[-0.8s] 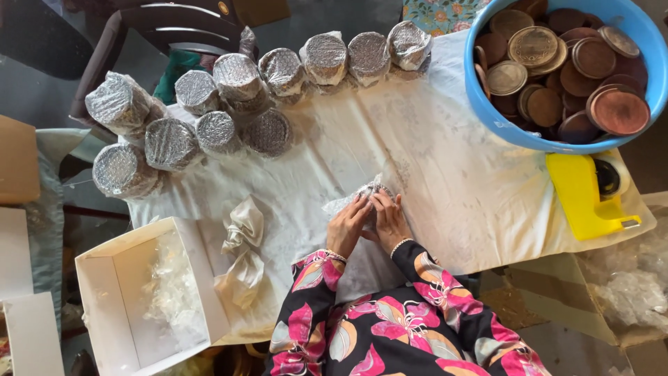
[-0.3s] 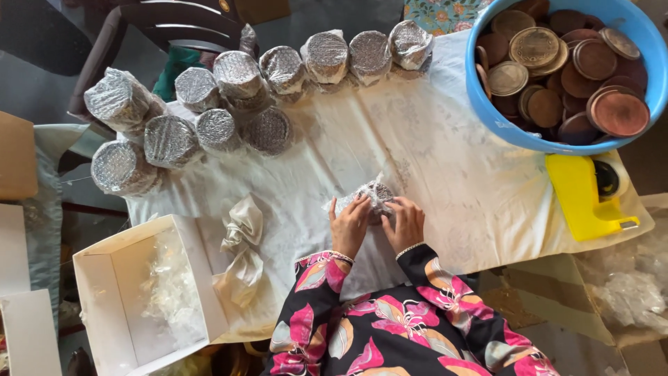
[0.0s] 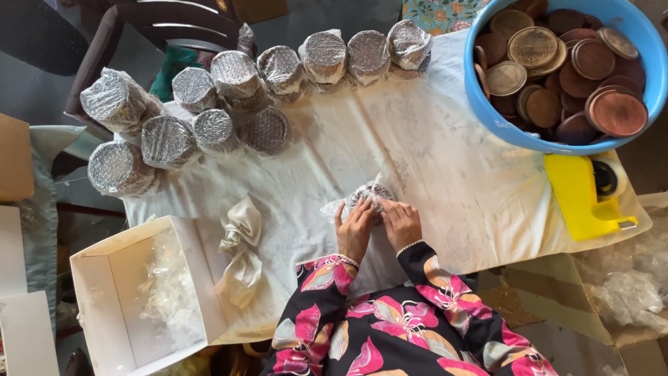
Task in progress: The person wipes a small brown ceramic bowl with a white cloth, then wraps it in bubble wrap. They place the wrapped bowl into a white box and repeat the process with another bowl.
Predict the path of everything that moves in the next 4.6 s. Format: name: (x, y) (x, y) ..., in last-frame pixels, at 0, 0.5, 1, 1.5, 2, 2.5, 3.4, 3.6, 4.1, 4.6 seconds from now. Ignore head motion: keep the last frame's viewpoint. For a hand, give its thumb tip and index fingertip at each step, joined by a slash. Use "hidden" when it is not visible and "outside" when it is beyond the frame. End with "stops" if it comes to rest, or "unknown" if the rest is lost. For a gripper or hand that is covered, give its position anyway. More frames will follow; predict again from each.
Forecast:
left hand: (371, 216)/(373, 208) (362, 231)/(365, 216) (354, 241)/(318, 203) (352, 219)/(349, 211) (364, 207)/(368, 204) (366, 217)/(370, 197) (369, 221)/(369, 201) (373, 223)/(371, 203) (373, 214)/(371, 199) (374, 214)/(372, 201)

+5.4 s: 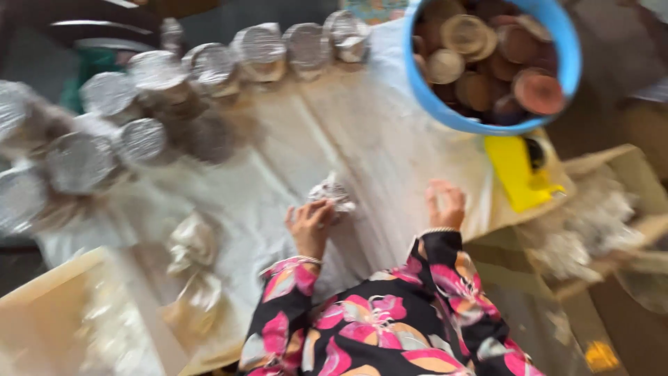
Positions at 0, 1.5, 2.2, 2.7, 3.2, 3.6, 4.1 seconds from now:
small bowl in bubble wrap: (331, 198) (343, 192) (344, 193) (343, 198) (336, 196) stops
strip of clear tape: hidden (569, 162) (566, 194) (490, 194) (408, 194) (336, 194) (331, 194)
left hand: (332, 210)/(329, 206) (345, 199)/(343, 194) (345, 202)/(342, 196) (343, 204)/(341, 200) (338, 205)/(336, 199) (335, 206)/(325, 186) (336, 206)/(320, 184)
right hand: (428, 190)/(432, 185) (576, 172)/(582, 166) (572, 194)/(583, 195) (562, 208)/(574, 205) (481, 165)/(492, 165) (343, 199)/(346, 189) (336, 197)/(340, 184)

